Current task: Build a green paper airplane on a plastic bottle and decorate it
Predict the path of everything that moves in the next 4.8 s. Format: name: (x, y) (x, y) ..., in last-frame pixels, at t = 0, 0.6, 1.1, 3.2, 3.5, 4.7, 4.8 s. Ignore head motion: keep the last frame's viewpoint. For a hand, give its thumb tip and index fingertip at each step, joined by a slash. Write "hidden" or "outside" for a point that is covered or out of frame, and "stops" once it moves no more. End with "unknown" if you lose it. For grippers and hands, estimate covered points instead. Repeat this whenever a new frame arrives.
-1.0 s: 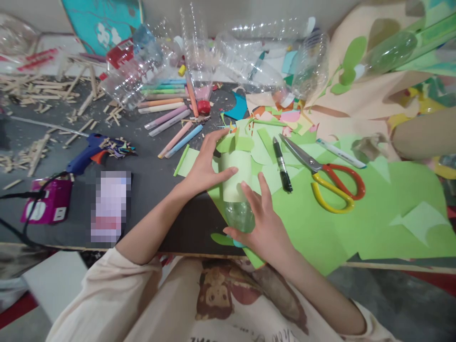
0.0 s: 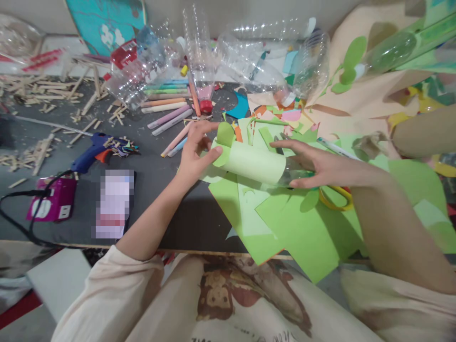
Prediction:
plastic bottle airplane wrapped in green paper: (260, 165) (254, 151) (231, 145) (227, 134) stops
light green paper wing with folded tab: (208, 175) (208, 175) (199, 172) (281, 154) (280, 151) (275, 150) (276, 149)
blue hot glue gun: (98, 148) (98, 148) (98, 148) hidden (182, 137) (197, 149) (197, 149)
left hand: (220, 149)/(219, 129) (181, 135)/(175, 140) (178, 160)/(181, 161) unknown
right hand: (283, 185)/(265, 149) (279, 173)/(272, 145) (225, 172)/(244, 131) (257, 156)/(254, 185) (258, 153)/(256, 182) (254, 159)/(259, 178) (255, 159)/(259, 178)

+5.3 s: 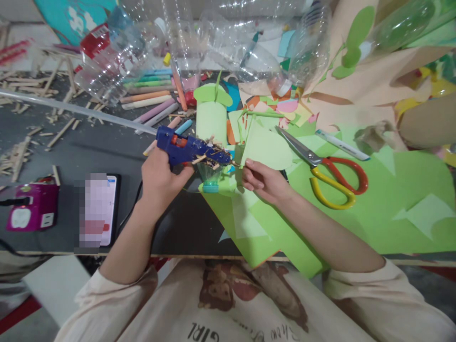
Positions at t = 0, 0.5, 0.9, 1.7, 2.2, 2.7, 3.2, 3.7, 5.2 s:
light green paper wing with folded tab: (266, 148) (265, 148) (265, 150) (264, 152) (263, 152) (263, 153) (261, 154) stops
blue hot glue gun: (184, 148) (181, 149) (179, 148) (176, 147) (175, 146) (171, 144) (168, 141) (164, 139) (157, 135)
left hand: (185, 164)/(184, 143) (183, 164)/(177, 149) (181, 164)/(172, 153) (179, 163)/(169, 152) (179, 162)/(174, 142) (177, 161)/(170, 137) (175, 159)/(169, 136) (174, 156)/(164, 143) (168, 151)/(153, 137)
right hand: (244, 160)/(250, 179) (243, 161)/(250, 181) (241, 163)/(248, 183) (237, 167)/(243, 187) (238, 168)/(244, 187) (237, 169)/(243, 188) (236, 170)/(243, 188) (235, 171)/(242, 190) (234, 176)/(249, 193)

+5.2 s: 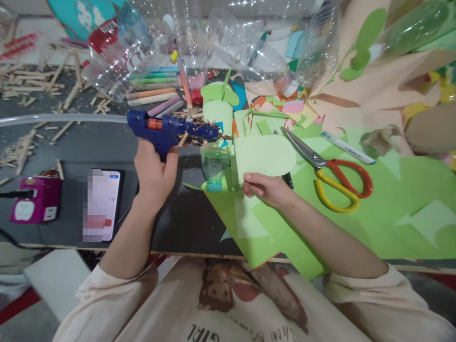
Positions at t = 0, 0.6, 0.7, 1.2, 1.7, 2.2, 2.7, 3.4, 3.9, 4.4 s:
plastic bottle airplane wrapped in green paper: (217, 118) (217, 118) (217, 118) (217, 118) (217, 118) (217, 118) (217, 118) (217, 118) (217, 136) (224, 157)
light green paper wing with folded tab: (265, 156) (264, 156) (264, 156) (264, 156) (263, 156) (261, 157) (263, 154) (278, 150) (275, 150) (270, 147)
blue hot glue gun: (162, 131) (161, 129) (160, 129) (160, 129) (161, 129) (161, 129) (74, 118) (85, 137) stops
left hand: (172, 148)/(158, 133) (173, 148)/(156, 134) (172, 149)/(157, 133) (173, 149)/(157, 134) (171, 150)/(158, 132) (171, 148)/(158, 131) (109, 150)/(83, 126) (106, 145)/(92, 138) (210, 144)/(206, 128) (214, 165)/(204, 134)
right hand: (239, 175)/(253, 193) (239, 175)/(259, 194) (239, 176)/(260, 195) (239, 176)/(260, 195) (239, 176)/(261, 195) (238, 178)/(259, 195) (239, 176)/(258, 191) (250, 164)/(258, 182) (251, 166)/(238, 159) (257, 170)/(245, 164)

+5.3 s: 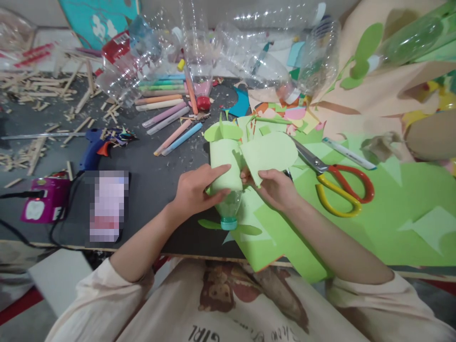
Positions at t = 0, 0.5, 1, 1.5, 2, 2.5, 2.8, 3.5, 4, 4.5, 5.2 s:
light green paper wing with folded tab: (269, 154) (280, 152) (277, 156) (276, 157) (276, 158) (275, 158) (274, 157) (275, 157) (273, 156) (271, 157) (273, 154)
right hand: (254, 174)/(250, 179) (256, 167)/(252, 167) (250, 169)/(255, 176) (247, 170)/(253, 181) (248, 170)/(254, 182) (248, 171)/(253, 182) (247, 171)/(251, 182) (244, 186)/(240, 181) (244, 179)/(232, 172) (242, 179)/(232, 179) (240, 185)/(234, 164)

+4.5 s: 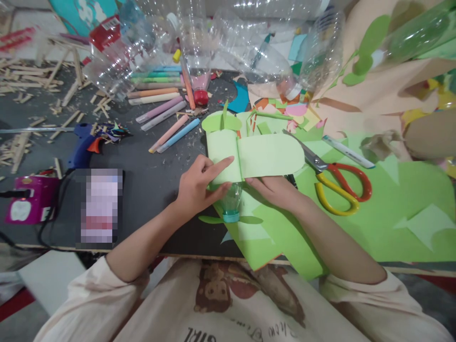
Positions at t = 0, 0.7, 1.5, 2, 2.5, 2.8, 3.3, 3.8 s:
right hand: (241, 178)/(231, 178) (239, 184)/(232, 162) (238, 185)/(231, 159) (237, 184)/(230, 163) (238, 184)/(235, 167) (238, 184)/(234, 167) (238, 183)/(236, 174) (238, 183)/(234, 175)

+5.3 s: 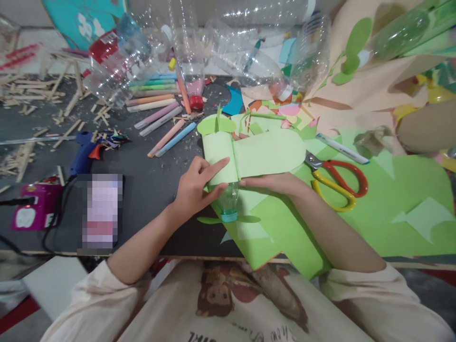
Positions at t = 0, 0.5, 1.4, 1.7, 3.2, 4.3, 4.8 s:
plastic bottle airplane wrapped in green paper: (222, 164) (221, 165) (221, 165) (222, 164) (230, 148) (225, 149) (225, 149)
light green paper wing with folded tab: (269, 153) (263, 157) (258, 152) (256, 150) hidden (258, 144) (258, 144)
light green paper wing with folded tab: (266, 123) (266, 123) (266, 123) (266, 123) (266, 123) (260, 120) (261, 111)
left hand: (228, 186)/(228, 160) (226, 186)/(228, 160) (225, 188)/(227, 158) (225, 188)/(219, 151) (218, 170)/(208, 140) (220, 171)/(216, 144) (218, 171)/(219, 148)
right hand: (235, 186)/(229, 163) (318, 144)/(308, 127) (239, 187)/(232, 169) (232, 201)/(228, 163) (235, 188)/(226, 165) (267, 112)/(271, 115) (276, 103)/(272, 102)

